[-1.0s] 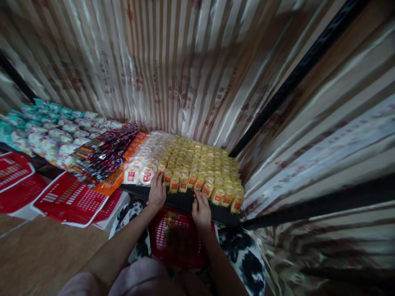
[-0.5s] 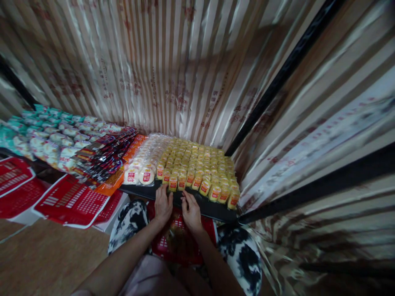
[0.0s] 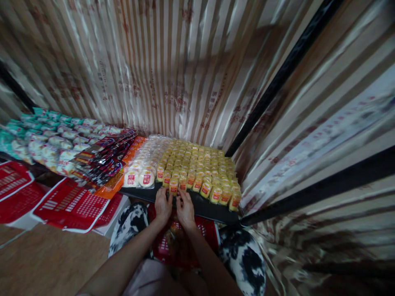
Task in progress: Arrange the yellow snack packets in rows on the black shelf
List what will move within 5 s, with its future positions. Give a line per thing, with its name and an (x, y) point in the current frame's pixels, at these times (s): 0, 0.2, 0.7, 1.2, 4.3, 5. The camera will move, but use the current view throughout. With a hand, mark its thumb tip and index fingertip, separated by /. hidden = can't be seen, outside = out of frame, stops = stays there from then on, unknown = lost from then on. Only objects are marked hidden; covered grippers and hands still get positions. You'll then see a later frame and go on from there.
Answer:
yellow snack packet: (173, 187) (172, 187) (162, 184) (158, 179) stops
yellow snack packet: hidden hidden hidden hidden (180, 228) (196, 198)
left hand: (169, 193)/(170, 189) (169, 192)/(169, 190) (159, 188)/(159, 185) (155, 182)/(155, 181) unknown
right hand: (179, 198)/(177, 188) (178, 197)/(176, 188) (168, 195)/(165, 185) (162, 192)/(160, 180) (186, 231)/(187, 221) (200, 201)/(204, 190)

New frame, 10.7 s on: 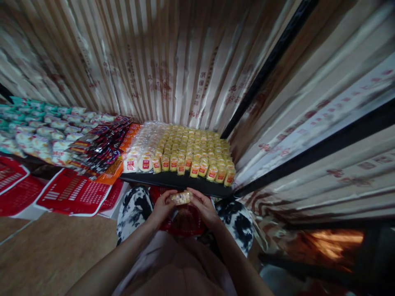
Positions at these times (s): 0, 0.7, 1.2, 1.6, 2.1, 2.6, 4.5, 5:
yellow snack packet: (181, 198) (178, 198) (173, 192) (173, 174) (187, 165) stops
left hand: (176, 203)/(177, 193) (171, 201)/(174, 201) (172, 190)/(170, 183) (172, 172)/(172, 164) (186, 165)/(187, 158) (190, 165)/(191, 158) unknown
right hand: (191, 197)/(187, 189) (184, 188)/(181, 189) (180, 192)/(176, 195) (185, 184)/(182, 175) (187, 185)/(183, 180) (198, 179)/(195, 171) (184, 200)/(180, 199) unknown

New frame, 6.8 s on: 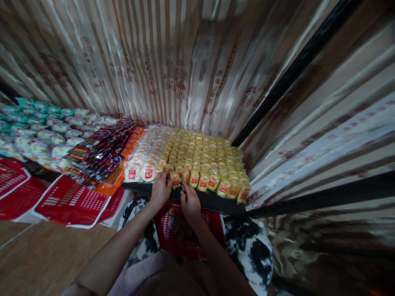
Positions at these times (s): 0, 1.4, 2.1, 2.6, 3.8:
yellow snack packet: (175, 179) (177, 177) (178, 173) stops
left hand: (172, 180)/(170, 172) (173, 197)/(177, 195) (180, 182)/(181, 174) (183, 180)/(184, 173) (179, 179)/(180, 176)

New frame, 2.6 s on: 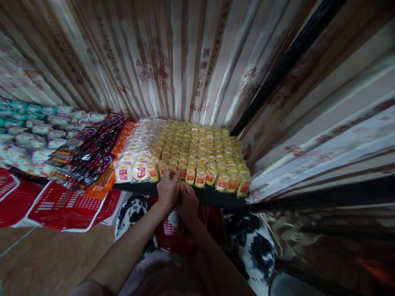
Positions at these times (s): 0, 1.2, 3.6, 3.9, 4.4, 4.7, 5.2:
yellow snack packet: hidden hidden (179, 211) (180, 215) (184, 216) (186, 207) (188, 195)
left hand: (178, 178)/(179, 169) (173, 176)/(174, 174) (178, 214)/(179, 208) (178, 217)/(176, 204) (178, 218)/(177, 215) (180, 212)/(182, 215) (181, 201)/(178, 201)

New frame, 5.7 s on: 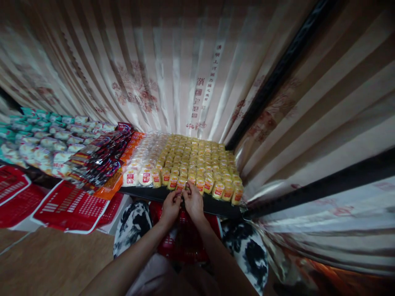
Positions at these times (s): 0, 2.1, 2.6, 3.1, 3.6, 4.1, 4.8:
yellow snack packet: hidden hidden hidden (175, 219) (175, 218) (163, 194) (164, 180)

